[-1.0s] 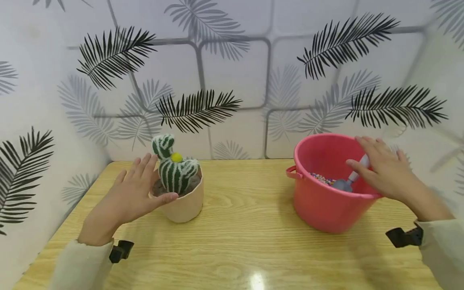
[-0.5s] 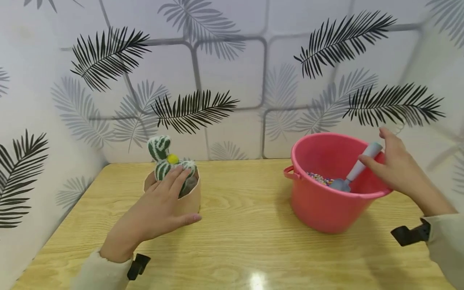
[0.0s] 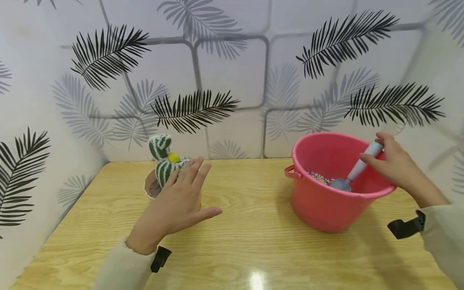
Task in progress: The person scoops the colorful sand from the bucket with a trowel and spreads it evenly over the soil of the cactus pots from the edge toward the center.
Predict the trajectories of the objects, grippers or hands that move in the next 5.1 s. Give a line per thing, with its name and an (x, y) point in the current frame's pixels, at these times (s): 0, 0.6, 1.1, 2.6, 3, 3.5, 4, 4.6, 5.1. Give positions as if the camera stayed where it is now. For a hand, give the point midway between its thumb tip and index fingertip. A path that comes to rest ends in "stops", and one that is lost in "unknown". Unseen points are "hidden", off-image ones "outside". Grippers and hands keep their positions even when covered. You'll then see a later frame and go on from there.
light blue trowel: (355, 172) (351, 170) (346, 173) (350, 173) (339, 174) (346, 171) (348, 173) (341, 175) (326, 174)
left hand: (218, 182) (252, 161) (286, 150) (301, 156) (302, 156) (301, 155) (302, 155) (309, 164) (309, 164)
right hand: (360, 143) (354, 142) (336, 150) (334, 147) (322, 156) (333, 143) (327, 150) (320, 161) (305, 163)

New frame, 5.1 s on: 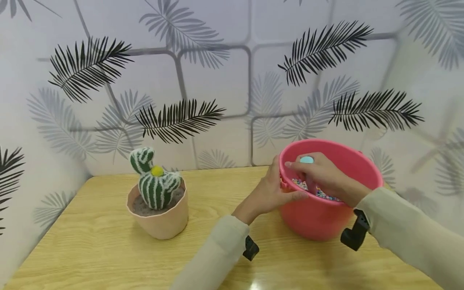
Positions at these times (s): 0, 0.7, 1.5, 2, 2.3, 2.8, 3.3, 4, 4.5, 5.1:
light blue trowel: (310, 179) (321, 175) (330, 176) (332, 173) (334, 172) (335, 167) (344, 163) (325, 157) (300, 154) (271, 154)
left hand: (294, 170) (292, 169) (293, 170) (293, 170) (293, 170) (293, 169) (293, 169) (266, 168) (245, 169) (218, 173)
right hand: (290, 169) (331, 138) (354, 143) (362, 142) (366, 142) (374, 142) (389, 144) (370, 140) (344, 134) (310, 133)

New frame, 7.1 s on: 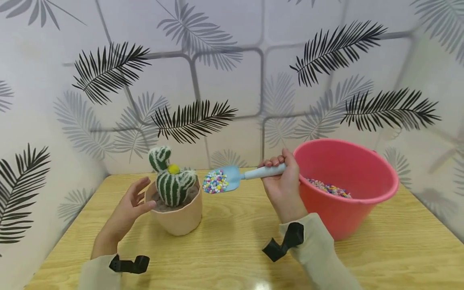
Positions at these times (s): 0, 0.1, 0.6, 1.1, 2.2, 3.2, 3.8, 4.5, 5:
light blue trowel: (245, 175) (244, 175) (240, 180) (238, 183) (234, 181) (233, 181) (228, 182) (234, 179) (229, 182)
cactus in a peach pot: (174, 197) (174, 197) (175, 200) (178, 202) (184, 204) stops
left hand: (160, 185) (163, 188) (165, 191) (167, 194) (172, 197) stops
right hand: (280, 153) (278, 154) (273, 158) (269, 158) (259, 155) (253, 156) (245, 159) (250, 156) (245, 159)

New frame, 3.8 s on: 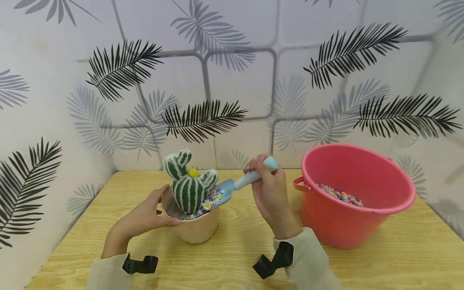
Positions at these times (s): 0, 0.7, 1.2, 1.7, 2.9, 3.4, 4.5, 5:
light blue trowel: (238, 184) (244, 181) (238, 184) (244, 181) (277, 178) (286, 181) (347, 172) (380, 162)
left hand: (180, 195) (180, 196) (183, 196) (182, 194) (188, 196) (182, 197) (206, 208) (241, 194)
right hand: (255, 162) (261, 158) (255, 161) (265, 158) (308, 157) (318, 160) (391, 152) (428, 145)

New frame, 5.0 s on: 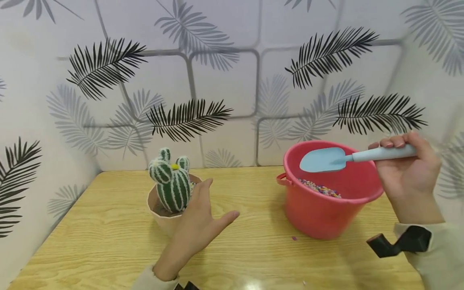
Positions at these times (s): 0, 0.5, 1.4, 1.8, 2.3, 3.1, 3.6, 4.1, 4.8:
light blue trowel: (353, 157) (362, 154) (346, 166) (344, 170) (335, 177) (337, 179) (332, 181) (331, 173) (336, 167)
left hand: (226, 190) (259, 180) (288, 170) (299, 171) stops
right hand: (393, 141) (396, 137) (347, 133) (328, 144) (317, 155) (316, 162) (326, 150) (351, 143) (368, 141)

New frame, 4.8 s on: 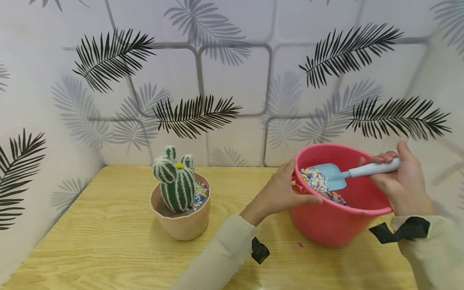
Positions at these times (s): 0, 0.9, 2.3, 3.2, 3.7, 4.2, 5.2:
light blue trowel: (349, 173) (354, 168) (340, 163) (293, 169) (274, 171) (251, 177) (238, 188)
left hand: (309, 176) (309, 175) (274, 170) (240, 191) (218, 202) (185, 210) (170, 188)
right hand: (387, 147) (399, 149) (389, 148) (337, 148) (318, 149) (293, 153) (278, 166)

